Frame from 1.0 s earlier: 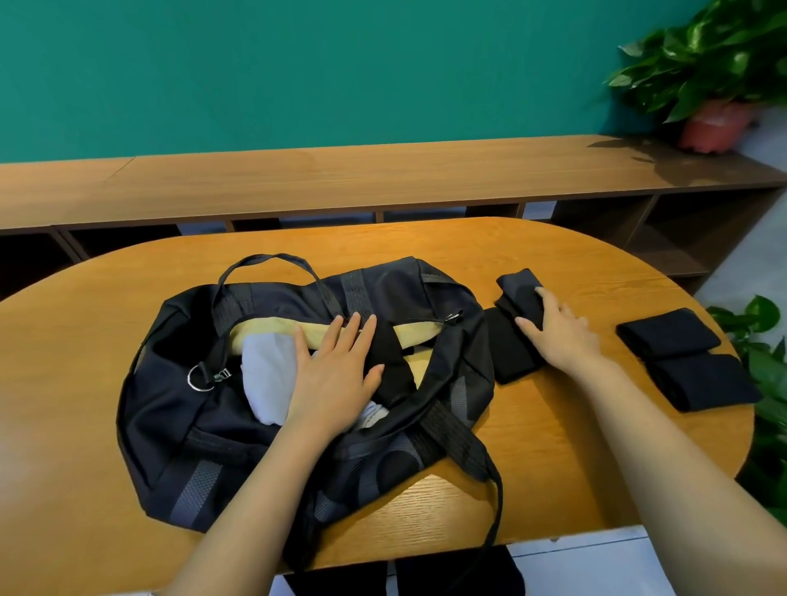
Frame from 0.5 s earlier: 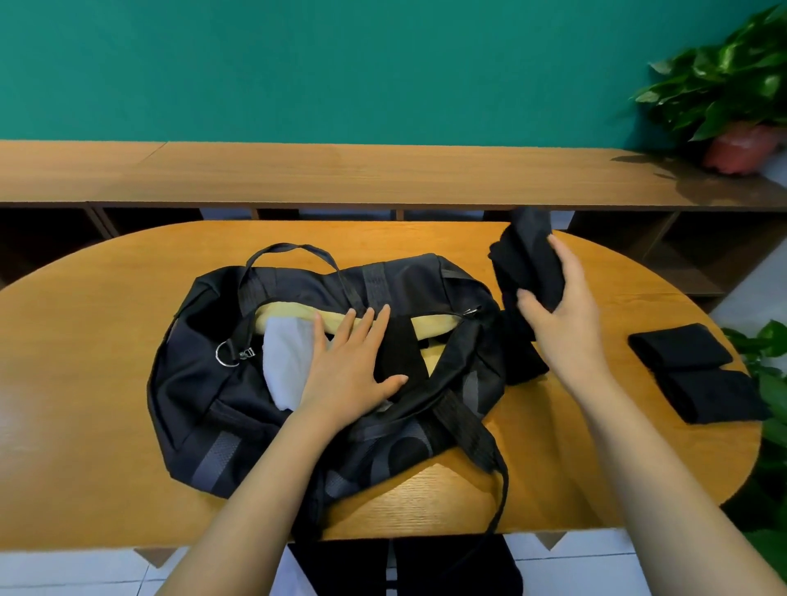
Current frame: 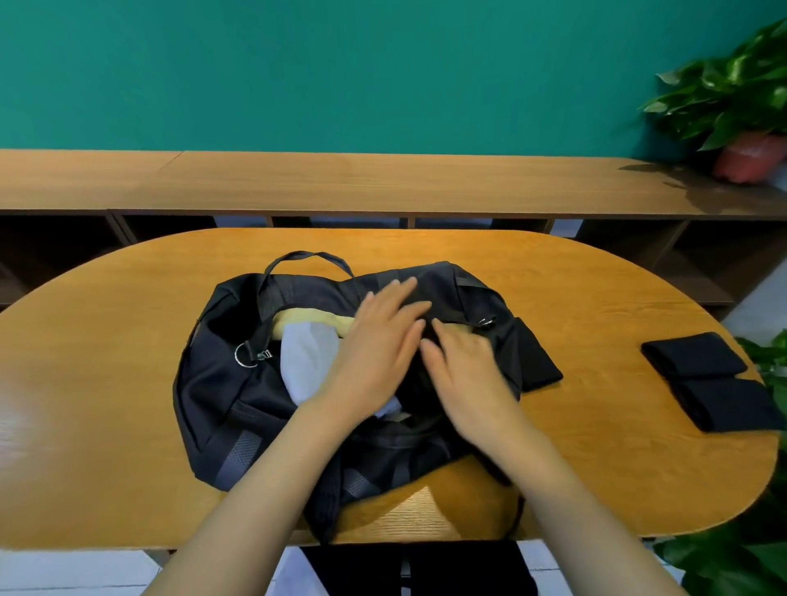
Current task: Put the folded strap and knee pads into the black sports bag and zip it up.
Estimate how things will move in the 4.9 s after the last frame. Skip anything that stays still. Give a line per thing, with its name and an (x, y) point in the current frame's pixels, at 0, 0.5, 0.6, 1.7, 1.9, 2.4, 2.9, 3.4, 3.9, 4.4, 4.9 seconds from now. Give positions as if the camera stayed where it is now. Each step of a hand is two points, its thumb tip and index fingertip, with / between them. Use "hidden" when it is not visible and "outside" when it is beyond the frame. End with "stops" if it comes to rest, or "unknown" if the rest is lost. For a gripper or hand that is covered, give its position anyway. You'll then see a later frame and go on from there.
black sports bag: (344, 387) (347, 383) (345, 376) (340, 391) (340, 391) (340, 391) (335, 388) (378, 349) stops
dark gray folded strap: (471, 299) (406, 326) (407, 328) hidden hidden hidden hidden hidden hidden hidden hidden
black folded strap: (535, 359) (535, 359) (535, 359) (535, 359) (533, 348) (464, 297) (455, 343) (426, 358) stops
black knee pad: (692, 356) (692, 356) (692, 356) (692, 356) (692, 356) (692, 356) (692, 356) (692, 356) (689, 339) (650, 330) (606, 321)
black knee pad: (728, 404) (728, 404) (728, 404) (728, 404) (728, 404) (728, 404) (728, 404) (728, 404) (719, 389) (637, 411) (638, 322)
left hand: (420, 319)/(426, 295) (422, 355)/(428, 345) (421, 354)/(429, 344) (430, 381)/(428, 312) (431, 379)/(431, 316) (429, 385)/(414, 309) (460, 359)/(468, 332) (587, 318)/(578, 323) (686, 350)/(681, 336) (616, 349)/(629, 327) (596, 372)/(615, 353)
right hand: (422, 342)/(433, 313) (438, 272)/(446, 277) (446, 251)/(461, 260) (538, 338)/(529, 315) (510, 357)/(545, 332) (446, 314)/(465, 279) (489, 360)/(485, 348) (579, 377)/(588, 347) (694, 394)/(684, 407) (641, 419)/(682, 376) (644, 327)/(676, 310)

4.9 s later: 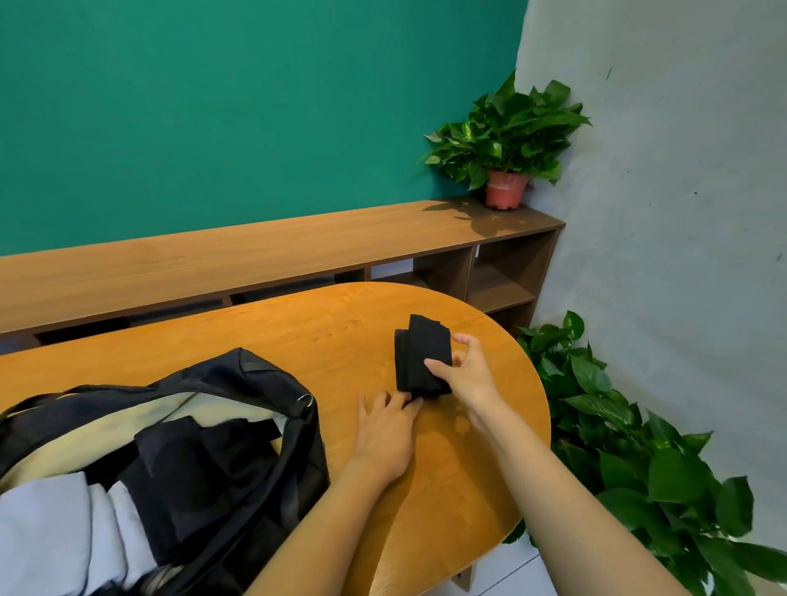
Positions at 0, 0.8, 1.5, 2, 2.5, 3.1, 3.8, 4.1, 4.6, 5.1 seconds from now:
black sports bag: (154, 479) (154, 479) (106, 542) (105, 536) (146, 459) (220, 427) (239, 416) (231, 419) (238, 420) (199, 428)
black knee pad: (405, 361) (262, 384) hidden hidden hidden hidden hidden hidden hidden hidden
black knee pad: (429, 354) (303, 386) (231, 449) (185, 438) hidden hidden hidden hidden hidden hidden
left hand: (405, 413)/(420, 387) (274, 359)/(225, 342) (238, 471)/(253, 426) outside outside outside outside outside (26, 422)/(27, 402) outside
right hand: (429, 360)/(453, 336) (296, 408)/(311, 352) (264, 512)/(277, 498) (237, 447)/(257, 434) (311, 334)/(309, 330) (270, 336)/(229, 342) outside outside (12, 402)/(41, 395) (321, 326)/(326, 326)

